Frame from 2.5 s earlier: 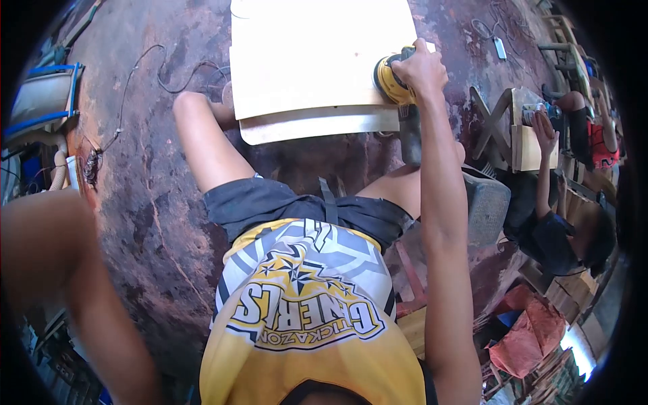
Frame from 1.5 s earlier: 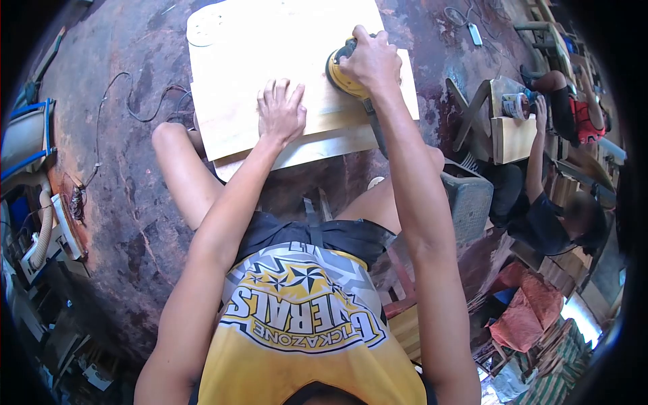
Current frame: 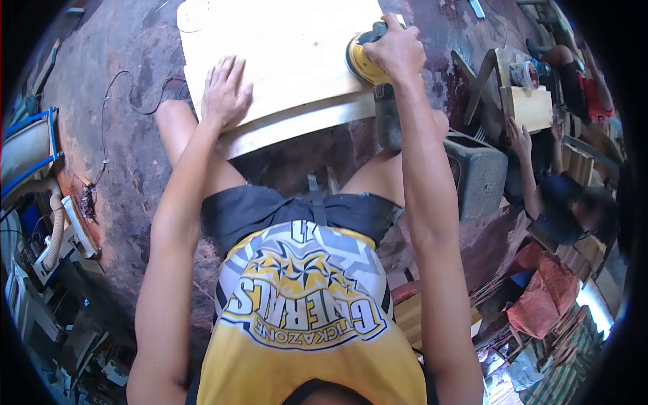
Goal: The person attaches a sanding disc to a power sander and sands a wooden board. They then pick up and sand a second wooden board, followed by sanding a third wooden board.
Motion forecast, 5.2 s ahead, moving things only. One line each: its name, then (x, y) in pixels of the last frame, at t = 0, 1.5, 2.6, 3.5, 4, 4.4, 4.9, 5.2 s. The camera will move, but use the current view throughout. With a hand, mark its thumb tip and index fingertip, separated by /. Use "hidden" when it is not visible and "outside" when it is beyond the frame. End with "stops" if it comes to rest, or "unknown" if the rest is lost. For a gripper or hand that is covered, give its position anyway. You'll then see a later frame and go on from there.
yellow and black power sander: (372, 59) (343, 74) (241, 119) (312, 75) (209, 101) (193, 105) (177, 120) (181, 133)
left hand: (253, 81)/(241, 53) (245, 82)/(240, 56) (231, 125)/(215, 103) (246, 128)/(230, 104) (219, 133)/(197, 120) (217, 135)/(198, 122) stops
right hand: (372, 44)/(382, 17) (341, 75)/(347, 43) (201, 123)/(196, 101) (311, 71)/(313, 42) (206, 99)/(195, 73) (187, 99)/(177, 78) (161, 113)/(162, 96) (165, 121)/(164, 106)

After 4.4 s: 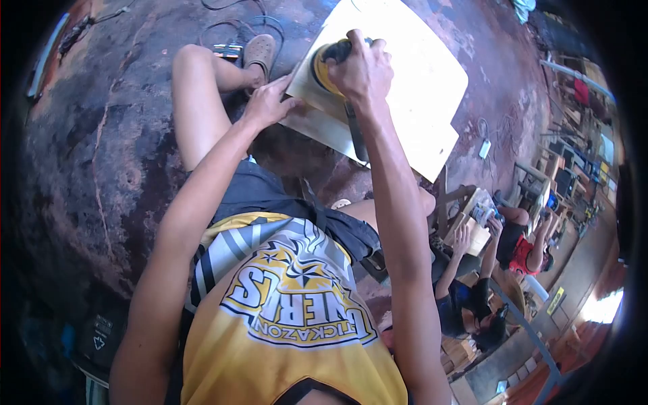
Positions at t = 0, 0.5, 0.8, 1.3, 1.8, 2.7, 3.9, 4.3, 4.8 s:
yellow and black power sander: (334, 67) (317, 62) (315, 78) (364, 102) (333, 80) (327, 111) (413, 132) (454, 149) (459, 138)
left hand: (298, 98)/(292, 70) (303, 98)/(296, 73) (302, 97)/(295, 74) (298, 85)/(290, 73) (292, 72)/(286, 71) (303, 62)/(300, 51) (351, 89)/(360, 68) (416, 125)/(426, 100) (389, 108)/(396, 70)
right hand: (338, 58)/(351, 36) (321, 43)/(330, 32) (323, 56)/(331, 44) (365, 95)/(384, 74) (343, 64)/(350, 52) (329, 110)/(340, 84) (415, 132)/(432, 118) (457, 147)/(472, 144) (467, 132)/(479, 128)

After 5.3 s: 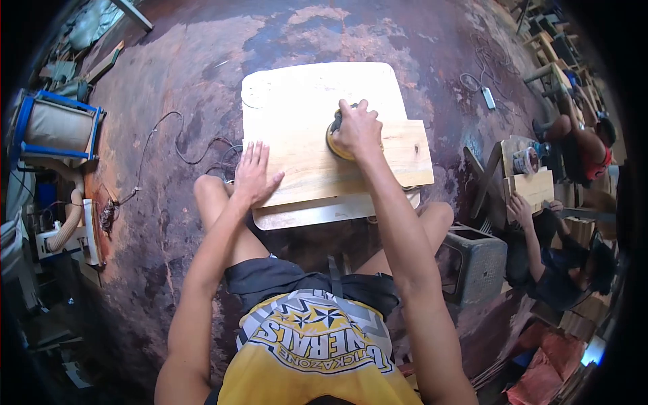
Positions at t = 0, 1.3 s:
yellow and black power sander: (341, 136) (284, 164)
left hand: (281, 170)/(261, 141) (250, 184)/(242, 174)
right hand: (342, 127)/(343, 104) (248, 163)/(246, 142)

